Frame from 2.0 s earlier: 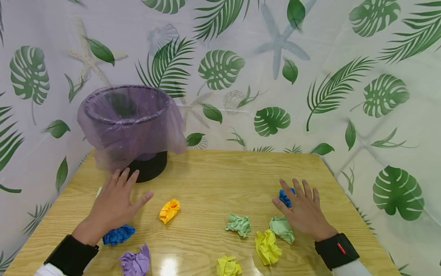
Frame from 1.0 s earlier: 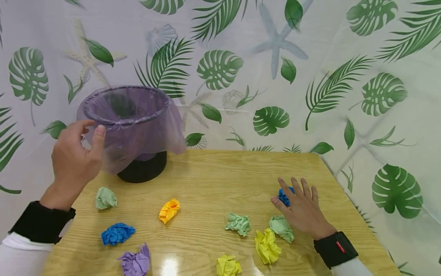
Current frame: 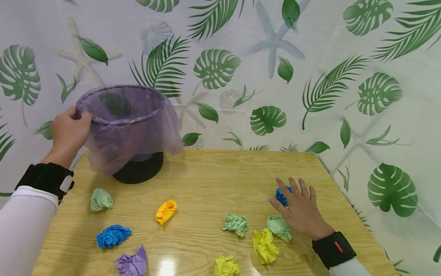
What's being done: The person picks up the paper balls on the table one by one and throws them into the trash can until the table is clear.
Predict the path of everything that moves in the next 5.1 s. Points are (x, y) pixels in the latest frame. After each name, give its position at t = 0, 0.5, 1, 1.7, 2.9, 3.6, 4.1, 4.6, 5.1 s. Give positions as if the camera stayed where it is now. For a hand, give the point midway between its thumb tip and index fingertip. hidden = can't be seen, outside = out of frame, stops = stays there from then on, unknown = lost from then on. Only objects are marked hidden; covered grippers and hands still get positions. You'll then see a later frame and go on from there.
black trash can with purple liner: (129, 132) (137, 133) (152, 133) (180, 135) (207, 137) stops
blue paper ball: (283, 196) (283, 196) (283, 196) (283, 196) (283, 196) (281, 194) (278, 188) (272, 152) (260, 117)
left hand: (104, 118) (113, 116) (128, 112) (159, 120) (189, 119) (185, 111) stops

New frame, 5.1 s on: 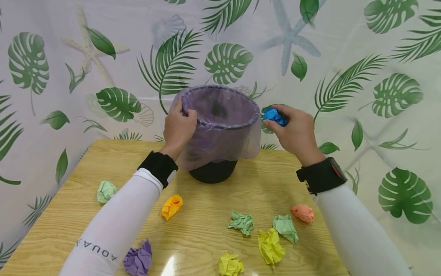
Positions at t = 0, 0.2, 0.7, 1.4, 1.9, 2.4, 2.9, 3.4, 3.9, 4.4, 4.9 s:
blue paper ball: (274, 116) (266, 107) (245, 102) hidden hidden hidden hidden hidden hidden hidden hidden
right hand: (271, 117) (263, 108) (244, 104) (246, 105) (269, 118) (285, 139) (290, 162) (294, 187) (296, 198) (295, 206) (295, 206)

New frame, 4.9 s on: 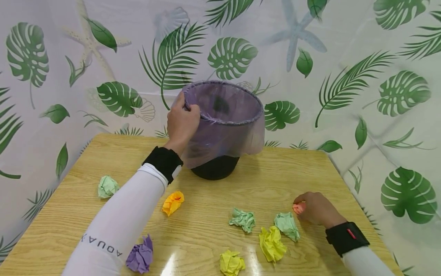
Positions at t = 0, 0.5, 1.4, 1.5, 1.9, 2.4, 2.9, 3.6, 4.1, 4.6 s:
salmon pink paper ball: (299, 208) (295, 187) (276, 122) (274, 116) (260, 102) (243, 97) (230, 108) hidden hidden hidden
right hand: (297, 204) (292, 185) (272, 124) (269, 119) (258, 105) (242, 99) (233, 104) (241, 104) (262, 114) (275, 133)

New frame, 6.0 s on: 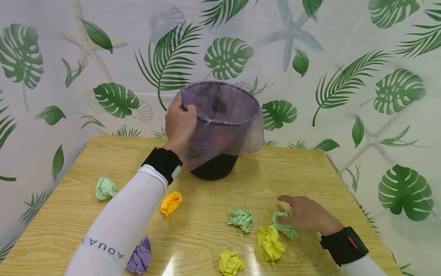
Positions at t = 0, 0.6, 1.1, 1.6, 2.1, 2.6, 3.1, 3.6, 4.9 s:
light green paper ball: (285, 225) (282, 219) (279, 201) (273, 174) (263, 144) (258, 106) (239, 95) (228, 110) hidden
right hand: (279, 204) (280, 214) (278, 198) (270, 172) (261, 144) (258, 108) (241, 100) (232, 104) (254, 122)

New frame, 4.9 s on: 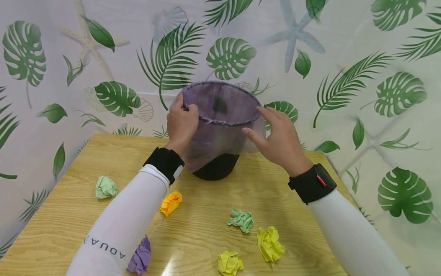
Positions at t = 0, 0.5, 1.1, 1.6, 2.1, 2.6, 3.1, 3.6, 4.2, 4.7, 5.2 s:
light green paper ball: (241, 220) (241, 220) (241, 220) (241, 220) (241, 220) (241, 220) (243, 199) (252, 161) (258, 116) (247, 95) (232, 122)
right hand: (256, 122) (266, 143) (259, 179) (246, 197) (242, 208) (244, 214) (248, 196) (257, 161) (263, 120) (252, 100) (241, 99)

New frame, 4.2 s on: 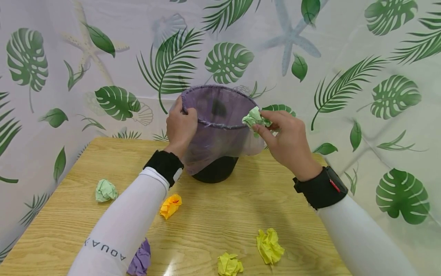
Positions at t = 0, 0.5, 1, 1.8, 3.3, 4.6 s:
light green paper ball: (256, 119) (245, 98) (231, 125) hidden hidden hidden
right hand: (260, 122) (250, 103) (239, 103) (251, 114) (258, 208) (264, 228)

